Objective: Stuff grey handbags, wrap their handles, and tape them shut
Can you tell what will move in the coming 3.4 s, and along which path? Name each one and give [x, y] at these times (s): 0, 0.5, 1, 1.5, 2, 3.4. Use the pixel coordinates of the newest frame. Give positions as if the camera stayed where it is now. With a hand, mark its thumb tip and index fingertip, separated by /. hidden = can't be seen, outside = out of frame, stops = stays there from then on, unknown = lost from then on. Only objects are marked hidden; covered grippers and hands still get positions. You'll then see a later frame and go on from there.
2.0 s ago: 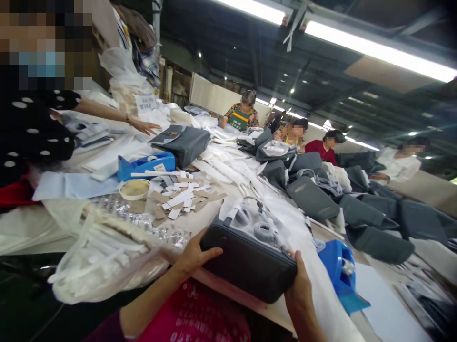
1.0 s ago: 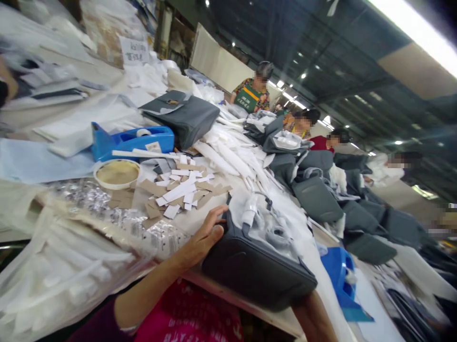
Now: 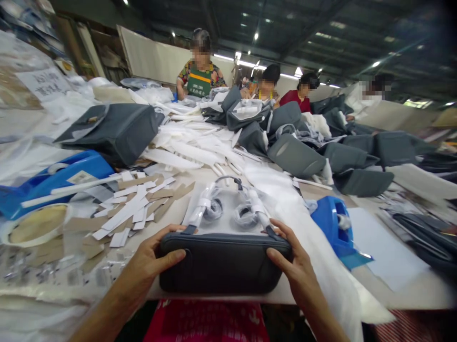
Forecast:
left hand: [188, 249]/[189, 233] [193, 238]/[190, 233] [195, 227]/[184, 228] [200, 243]/[225, 229] [208, 241]/[226, 234] [210, 170]/[209, 167]
right hand: [268, 248]/[272, 223] [267, 240]/[272, 221] [257, 230]/[261, 227] [259, 233]/[260, 227] [225, 231]/[217, 229] [225, 231]/[219, 228]

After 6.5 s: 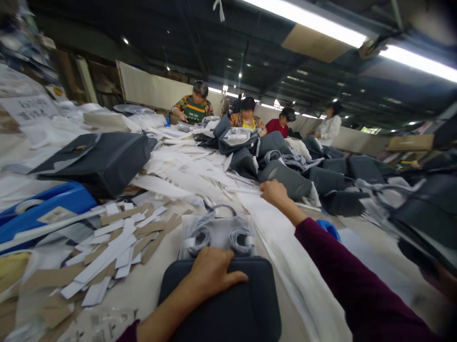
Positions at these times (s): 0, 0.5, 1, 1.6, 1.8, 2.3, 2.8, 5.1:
grey handbag with wrapped straps: [218, 283] [223, 294] [227, 298] [225, 303] [223, 302] [225, 300] [221, 293] [219, 296]
grey handbag with buckle flap: hidden [316, 223] [316, 223] [316, 223] [316, 223] [316, 223] [285, 209] [111, 171]
long white paper strip: [248, 191] [283, 260] [296, 282] [279, 270] hidden hidden hidden hidden
left hand: [246, 278]/[229, 268] [244, 285]/[234, 271] [249, 289]/[240, 271] [246, 291]/[238, 271] [249, 293]/[238, 275] [244, 293]/[235, 277] [243, 277]/[233, 271] [242, 277]/[232, 269]
right hand: [263, 197]/[261, 193] [329, 274]/[315, 269] [332, 285]/[319, 283] [282, 275]/[273, 270] [278, 278]/[272, 282] [272, 284]/[266, 264] [279, 231]/[274, 211] [203, 179]/[195, 179]

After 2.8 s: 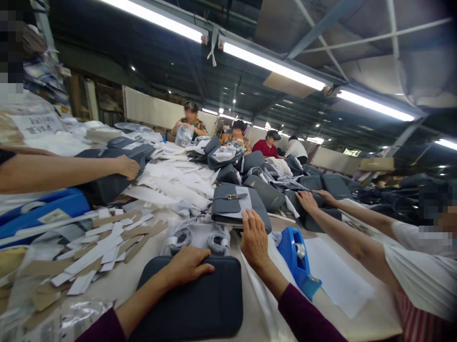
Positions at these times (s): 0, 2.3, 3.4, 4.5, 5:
grey handbag with wrapped straps: [193, 283] [191, 286] [197, 285] [194, 248] hidden
grey handbag with buckle flap: [239, 207] [110, 180] stops
right hand: [246, 232]/[242, 214] [185, 188]/[179, 187] [209, 272]/[198, 263] [115, 215]/[119, 216] unknown

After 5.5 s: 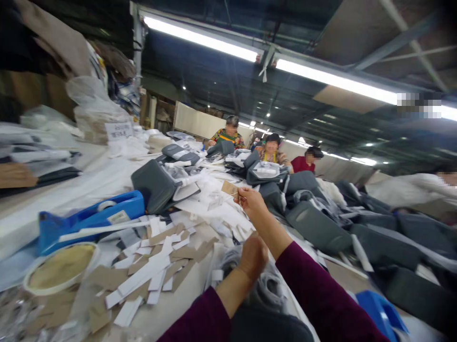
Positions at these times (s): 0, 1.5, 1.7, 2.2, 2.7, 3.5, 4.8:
small brown cardboard piece: [229, 189] [305, 250] [308, 257] hidden hidden hidden hidden
white handle wrapping strip: hidden hidden [304, 263] [289, 247] [296, 245] [282, 231] [269, 225]
right hand: [236, 190]/[240, 190] [307, 258]/[308, 253] [311, 262]/[313, 260] [296, 273]/[285, 246] [323, 254]/[306, 240] [288, 263]/[275, 233] [271, 232]/[270, 237]

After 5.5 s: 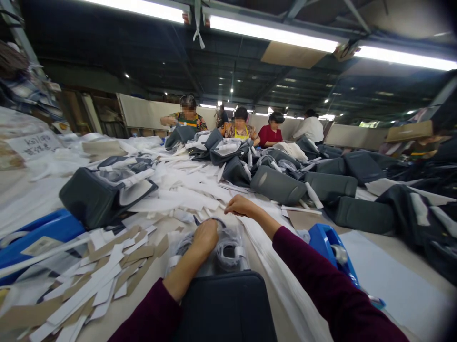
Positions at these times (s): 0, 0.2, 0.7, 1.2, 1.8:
grey handbag with wrapped straps: [221, 296] [222, 295] [221, 270] [222, 296] [221, 271]
white handle wrapping strip: [221, 210] [220, 222] [218, 219] [221, 222] [218, 213]
left hand: [214, 233]/[221, 230] [214, 228]/[221, 226] [214, 227]/[221, 228] [215, 225]/[218, 228] [217, 214]/[215, 216]
right hand: [226, 213]/[228, 213] [225, 225]/[225, 226] [225, 227]/[224, 226] unknown

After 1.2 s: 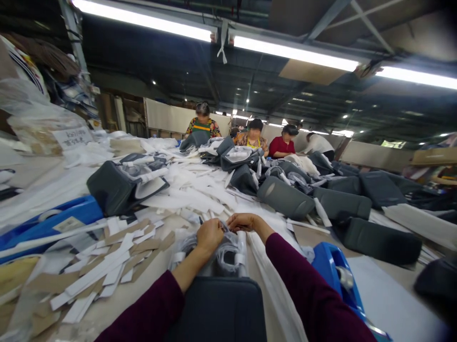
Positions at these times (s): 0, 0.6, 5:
grey handbag with wrapped straps: [218, 299] [219, 273] [204, 315]
white handle wrapping strip: [224, 226] [222, 216] hidden
left hand: [218, 228]/[221, 232] [221, 217]/[219, 219] [219, 232]/[223, 234]

